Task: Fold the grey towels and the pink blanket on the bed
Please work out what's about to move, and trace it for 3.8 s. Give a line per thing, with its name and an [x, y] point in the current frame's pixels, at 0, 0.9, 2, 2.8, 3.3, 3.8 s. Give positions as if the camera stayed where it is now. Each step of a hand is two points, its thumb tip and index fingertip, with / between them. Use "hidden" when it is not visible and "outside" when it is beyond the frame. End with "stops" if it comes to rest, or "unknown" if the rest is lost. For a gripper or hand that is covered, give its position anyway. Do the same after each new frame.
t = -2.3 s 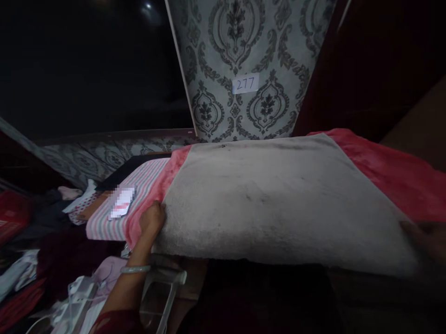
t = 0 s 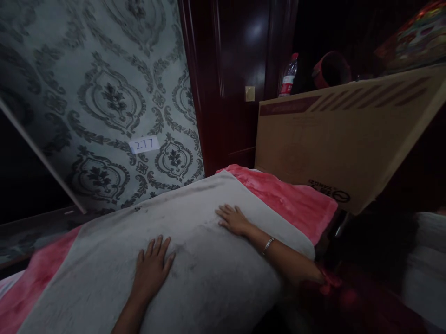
grey towel: [185, 250] [180, 240] [200, 271] [193, 256] [196, 253] [192, 260]
left hand: [170, 255]/[168, 239] [168, 259]/[166, 242] [175, 262]/[170, 245] [122, 256]/[122, 245] unknown
right hand: [223, 217]/[220, 207] [235, 193]/[235, 188] [214, 234]/[212, 222] stops

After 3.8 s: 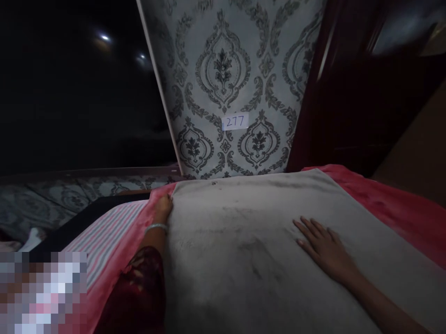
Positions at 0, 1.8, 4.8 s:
grey towel: [261, 250] [257, 255] [271, 253]
right hand: [296, 239]/[293, 222] [440, 257]/[428, 249] [406, 232]/[402, 223]

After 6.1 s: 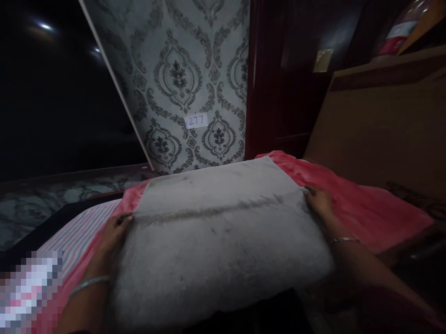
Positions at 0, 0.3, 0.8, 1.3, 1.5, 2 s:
left hand: [135, 216]/[132, 215] [164, 224]/[165, 217] [163, 218]/[166, 218] [153, 218]/[155, 219] [153, 223]/[154, 224] [141, 235]/[145, 229]
right hand: [303, 191]/[302, 187] [277, 200]/[270, 192] [268, 199]/[265, 199] [277, 194]/[272, 194] [278, 199]/[274, 199] [301, 199]/[294, 198]

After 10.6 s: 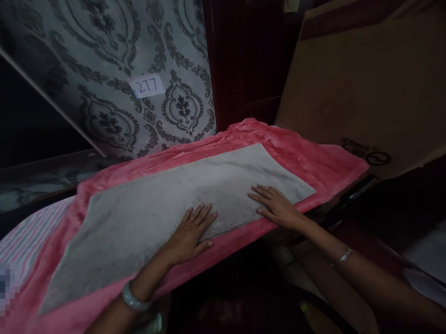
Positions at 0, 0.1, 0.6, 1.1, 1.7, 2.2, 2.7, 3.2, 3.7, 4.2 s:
grey towel: [185, 199] [188, 196] [190, 200] [195, 203] [179, 205] [178, 200] [187, 200] [185, 199] [190, 191] [188, 194]
left hand: [213, 243]/[217, 217] [204, 249]/[209, 224] [175, 245]/[183, 244] [167, 251]/[172, 244] [172, 232]/[175, 234] [242, 195]/[247, 183] [244, 200]/[251, 183] [243, 199]/[251, 184] [244, 195]/[251, 183] [247, 198]/[251, 184]
right hand: [255, 211]/[247, 196] [257, 215]/[249, 199] [259, 218]/[249, 211] [261, 217]/[251, 214] [257, 205]/[255, 207] [267, 164]/[262, 161] [255, 146]/[256, 146] [255, 144]/[256, 142] [275, 160]/[273, 154] [291, 174]/[296, 174]

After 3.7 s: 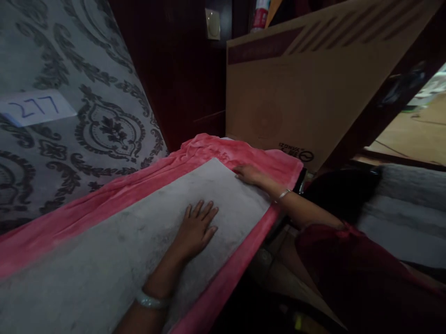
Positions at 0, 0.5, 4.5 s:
grey towel: [143, 246] [139, 254] [183, 239]
left hand: [214, 226]/[218, 209] [217, 230]/[218, 210] outside
right hand: [235, 175]/[232, 169] [252, 188]/[256, 186] unknown

